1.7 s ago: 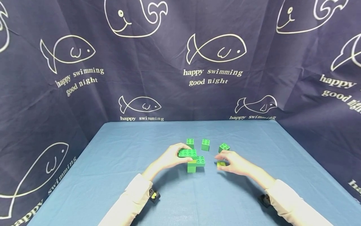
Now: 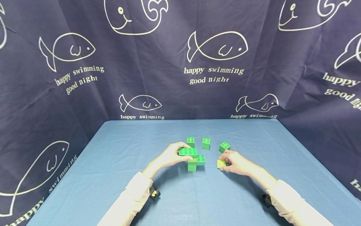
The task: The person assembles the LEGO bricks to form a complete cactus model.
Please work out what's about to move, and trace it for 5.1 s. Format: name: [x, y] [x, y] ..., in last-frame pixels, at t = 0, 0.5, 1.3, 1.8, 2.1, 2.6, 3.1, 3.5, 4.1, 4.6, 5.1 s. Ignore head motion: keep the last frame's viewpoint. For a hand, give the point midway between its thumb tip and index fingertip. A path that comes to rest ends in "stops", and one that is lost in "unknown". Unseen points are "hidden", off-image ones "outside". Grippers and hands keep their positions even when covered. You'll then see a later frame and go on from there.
lime green LEGO brick: [221, 164] [218, 162] [211, 156] [207, 156] stops
right hand: [223, 165] [221, 162] [213, 157] [209, 157] stops

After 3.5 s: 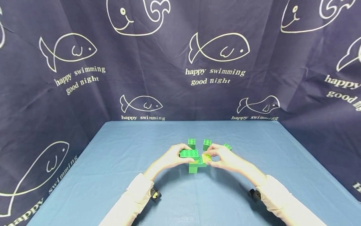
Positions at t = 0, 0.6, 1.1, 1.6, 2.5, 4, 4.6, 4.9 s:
right hand: [208, 160] [209, 160] [208, 160] [208, 160] [211, 160] [225, 145] [227, 147] [228, 148]

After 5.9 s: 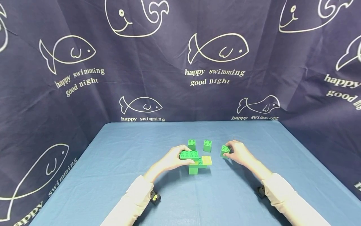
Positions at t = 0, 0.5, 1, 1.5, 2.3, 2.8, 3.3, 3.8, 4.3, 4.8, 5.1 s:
green square LEGO brick: [225, 151] [224, 152] [223, 154] [222, 153] [219, 152] [215, 152] [213, 154] stops
right hand: [229, 151] [228, 152] [226, 153] [226, 152] [223, 151] [218, 152] [217, 154] stops

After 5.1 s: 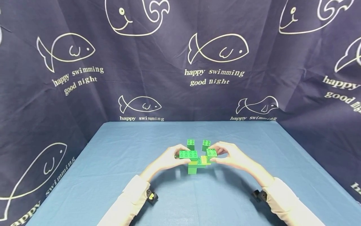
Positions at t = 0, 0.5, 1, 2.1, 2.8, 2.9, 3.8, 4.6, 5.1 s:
right hand: [214, 155] [215, 155] [220, 155] [213, 143] [210, 144] [210, 144] [212, 145] stops

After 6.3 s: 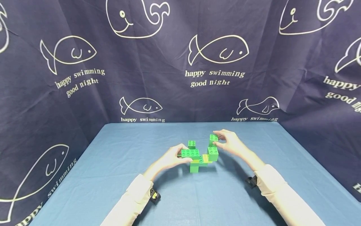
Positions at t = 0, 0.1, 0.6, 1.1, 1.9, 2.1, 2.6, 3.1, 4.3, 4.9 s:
green square LEGO brick: [213, 141] [213, 140] [211, 138] [206, 139] [199, 143] [197, 145] [196, 147] stops
right hand: [217, 138] [217, 137] [215, 136] [210, 137] [202, 143] [201, 144] [200, 145] [199, 147] stops

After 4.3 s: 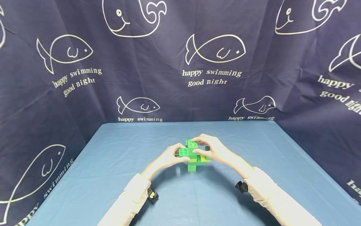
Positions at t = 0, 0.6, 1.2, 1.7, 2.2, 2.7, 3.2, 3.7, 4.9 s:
right hand: [196, 147] [196, 148] [196, 146] [198, 146] [203, 144] [204, 141] [201, 139] [199, 138] [197, 141]

